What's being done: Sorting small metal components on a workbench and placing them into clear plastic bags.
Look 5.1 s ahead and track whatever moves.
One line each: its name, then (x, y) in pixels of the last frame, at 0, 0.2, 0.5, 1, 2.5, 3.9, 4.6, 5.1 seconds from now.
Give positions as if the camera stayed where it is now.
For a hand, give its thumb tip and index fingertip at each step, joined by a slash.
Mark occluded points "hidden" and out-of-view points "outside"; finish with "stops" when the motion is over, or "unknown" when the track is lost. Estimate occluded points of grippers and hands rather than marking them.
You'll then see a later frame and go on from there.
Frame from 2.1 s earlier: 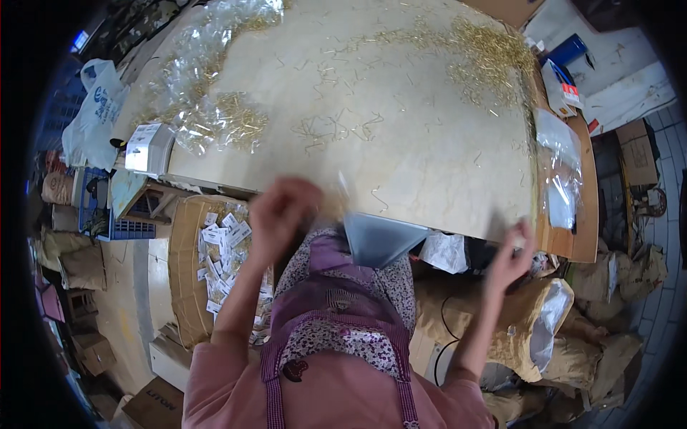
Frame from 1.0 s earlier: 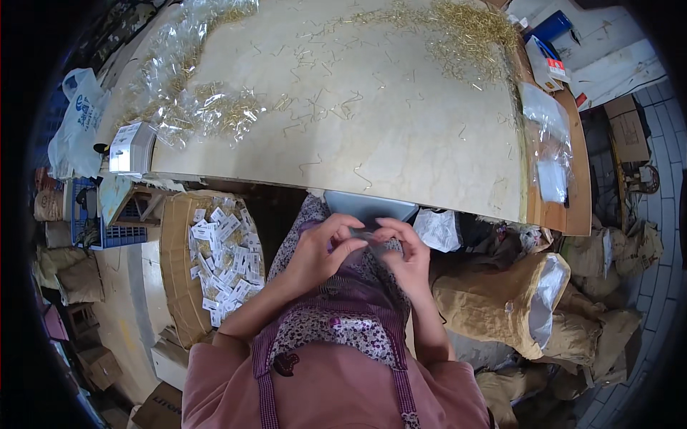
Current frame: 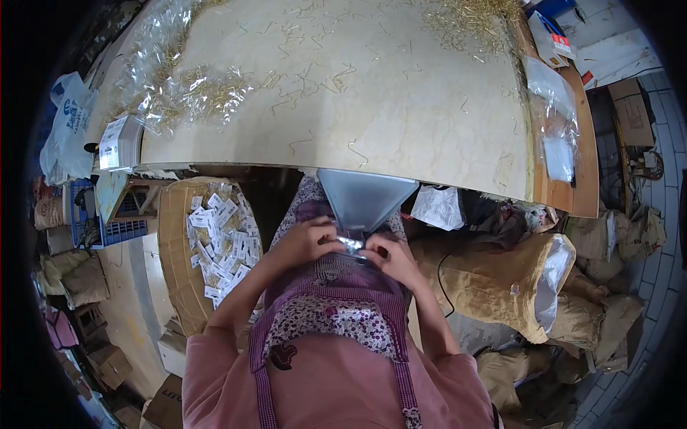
small clear plastic bag: (352, 246) (360, 241) (361, 247) (364, 243) (366, 246) (366, 245) (356, 257) (224, 87)
bunch of gold metal hooks: hidden hidden hidden (410, 70) (366, 221) (365, 239) hidden hidden
left hand: (340, 247)/(330, 243) (343, 238)/(336, 236) (350, 245)/(351, 236) (351, 239)/(352, 234) (351, 249)/(352, 244) (353, 243)/(354, 238) (348, 263)/(348, 259) (218, 93)/(214, 91)
right hand: (363, 253)/(370, 251) (386, 225)/(394, 220) (418, 95)/(435, 66) (401, 95)/(401, 71) (402, 209)/(402, 199) (380, 210)/(366, 200) (368, 258)/(359, 252) (556, 155)/(563, 150)

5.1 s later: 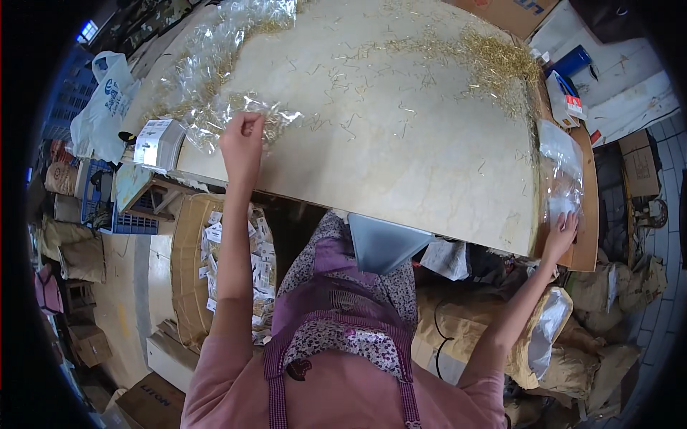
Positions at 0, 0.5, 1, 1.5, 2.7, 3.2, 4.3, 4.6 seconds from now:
small clear plastic bag: (562, 209) (459, 244) (376, 271) (372, 284) stops
bunch of gold metal hooks: hidden hidden hidden hidden (353, 68) (438, 108) (387, 259) (379, 281)
left hand: (264, 124)/(259, 121) (364, 231)/(364, 204) (366, 253)/(374, 248) (365, 265)/(369, 262) (365, 285)/(369, 278) (367, 282)/(370, 278) (363, 282)/(364, 278) (362, 284)/(365, 281)
right hand: (560, 213)/(567, 208) (480, 236)/(475, 237) (389, 260)/(398, 253) (385, 268)/(384, 266) (325, 94)/(335, 64) (411, 120)/(412, 99) (377, 255)/(383, 220) (413, 267)/(411, 256)

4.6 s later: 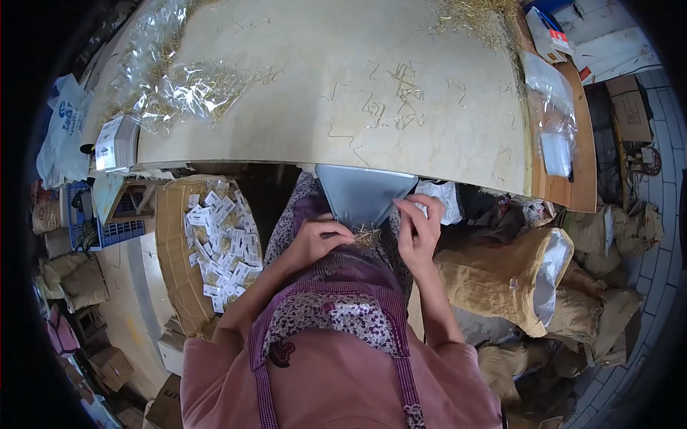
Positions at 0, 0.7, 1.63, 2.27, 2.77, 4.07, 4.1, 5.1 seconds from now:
small clear plastic bag: (362, 245) (359, 245) (221, 88) stops
small clear plastic bag: hidden hidden hidden hidden (554, 154) (356, 246) (353, 254) (361, 244)
bunch of gold metal hooks: hidden hidden outside (397, 92) (397, 92) (397, 92) (397, 92) (376, 141)
left hand: (347, 242)/(350, 238) (346, 245)/(350, 241) (216, 95)/(207, 87) (206, 98)/(206, 87) (281, 165)/(283, 157) (343, 234)/(337, 236) (341, 236)/(333, 239) (349, 236)/(347, 229)
right hand: (399, 217)/(395, 205) (365, 247)/(364, 233) (385, 4)/outside (474, 116)/(477, 95) (547, 159)/(548, 158) (366, 237)/(367, 242) (364, 239)/(367, 244) (381, 146)/(393, 110)

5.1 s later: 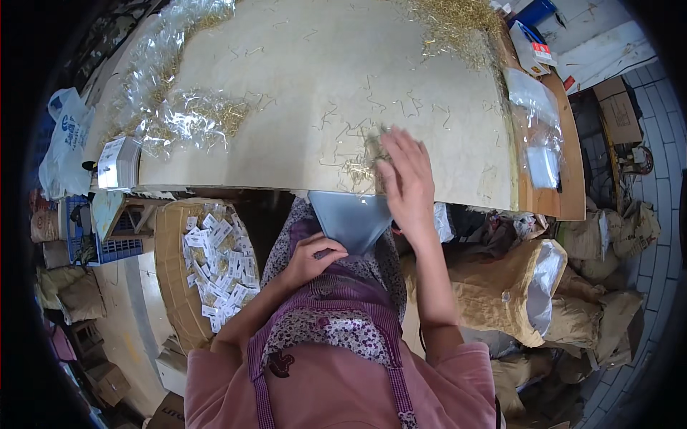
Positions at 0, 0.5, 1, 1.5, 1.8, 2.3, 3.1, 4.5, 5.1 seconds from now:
small clear plastic bag: (354, 265) (355, 269) (353, 263) (354, 264) (352, 265) (343, 254) (278, 127) (222, 113) (222, 113)
bunch of gold metal hooks: (365, 166) (350, 213) (351, 253) (353, 257) (353, 259) (343, 254) hidden hidden hidden
bunch of gold metal hooks: hidden hidden hidden hidden hidden hidden (459, 36) (376, 82) (376, 82)
left hand: (343, 257)/(341, 250) (342, 260)/(342, 255) (339, 261)/(340, 257) (341, 264)/(343, 260) (339, 265)/(342, 261) (353, 258)/(357, 229) (276, 134)/(258, 102) (383, 6)/(380, 9) (355, 26)/(351, 16)
right hand: (370, 171)/(381, 136) (366, 223)/(362, 198) (366, 258)/(377, 236) (367, 258)/(375, 236) (351, 271)/(351, 251) (363, 258)/(354, 242) (441, 47)/(450, 41) (498, 101)/(500, 92) (554, 167)/(556, 165)

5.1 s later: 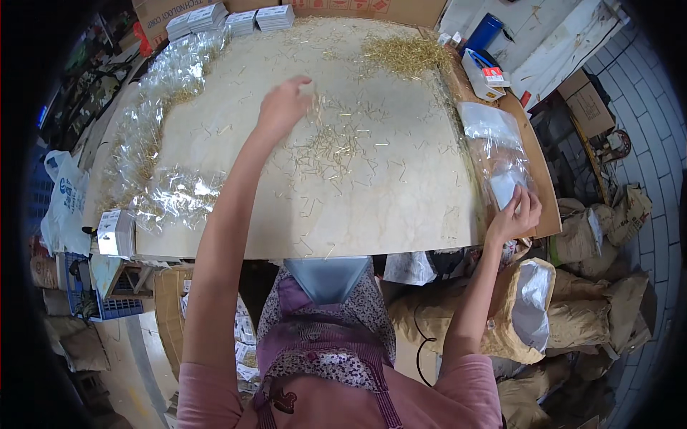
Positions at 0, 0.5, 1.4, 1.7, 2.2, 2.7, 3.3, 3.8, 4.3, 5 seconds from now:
small clear plastic bag: (508, 191) (388, 221) (338, 280) (320, 304) (317, 329) (329, 317) (339, 313) (341, 321) (343, 317) (334, 330)
bunch of gold metal hooks: (331, 148) (331, 148) (331, 148) (331, 148) (331, 148) (331, 148) (321, 186) (327, 234) (341, 307) hidden
left hand: (306, 95)/(302, 84) (370, 208)/(371, 204) (322, 252)/(324, 251) (303, 278)/(308, 277) (305, 318)/(297, 316) (317, 312)/(316, 307) (328, 308)/(327, 302) (330, 314)/(329, 310) (327, 312)/(328, 309) (328, 334)/(327, 331)
right hand: (517, 188)/(520, 186) (407, 204)/(397, 192) (372, 259)/(374, 234) (331, 288)/(333, 285) (327, 317)/(338, 321) (354, 275)/(365, 268) (327, 202)/(322, 186) (311, 260)/(314, 230) (373, 280)/(367, 275) (340, 330)/(333, 321)

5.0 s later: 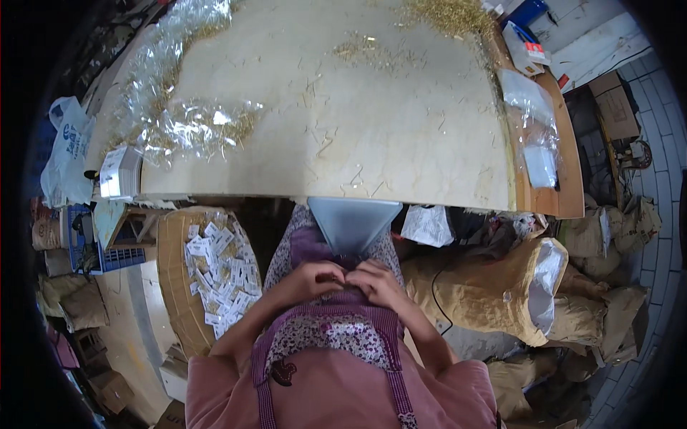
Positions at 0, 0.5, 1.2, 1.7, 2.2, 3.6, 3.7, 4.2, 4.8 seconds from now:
small clear plastic bag: (348, 283) (235, 125) (223, 123) stops
small clear plastic bag: hidden hidden (540, 165) (430, 200) (357, 243) (348, 269) (350, 272) (358, 272) (359, 269)
bunch of gold metal hooks: (363, 50) (359, 53) (387, 113) (387, 113) (387, 113) (387, 113) (387, 113) (370, 168) (357, 246)
left hand: (342, 287)/(341, 284) (234, 127)/(230, 124) (247, 154)/(250, 137) (347, 222)/(345, 190) (346, 239)/(347, 230) (336, 265)/(328, 261) (336, 267)/(332, 262) (346, 266)/(345, 257) (344, 269)/(344, 264)
right hand: (354, 284)/(348, 273) (343, 73)/(351, 45) (531, 176)/(537, 166) (446, 200)/(438, 203) (368, 232)/(368, 233) (363, 256)/(371, 251) (380, 237)/(389, 233) (360, 164)/(363, 134) (382, 237)/(377, 223)

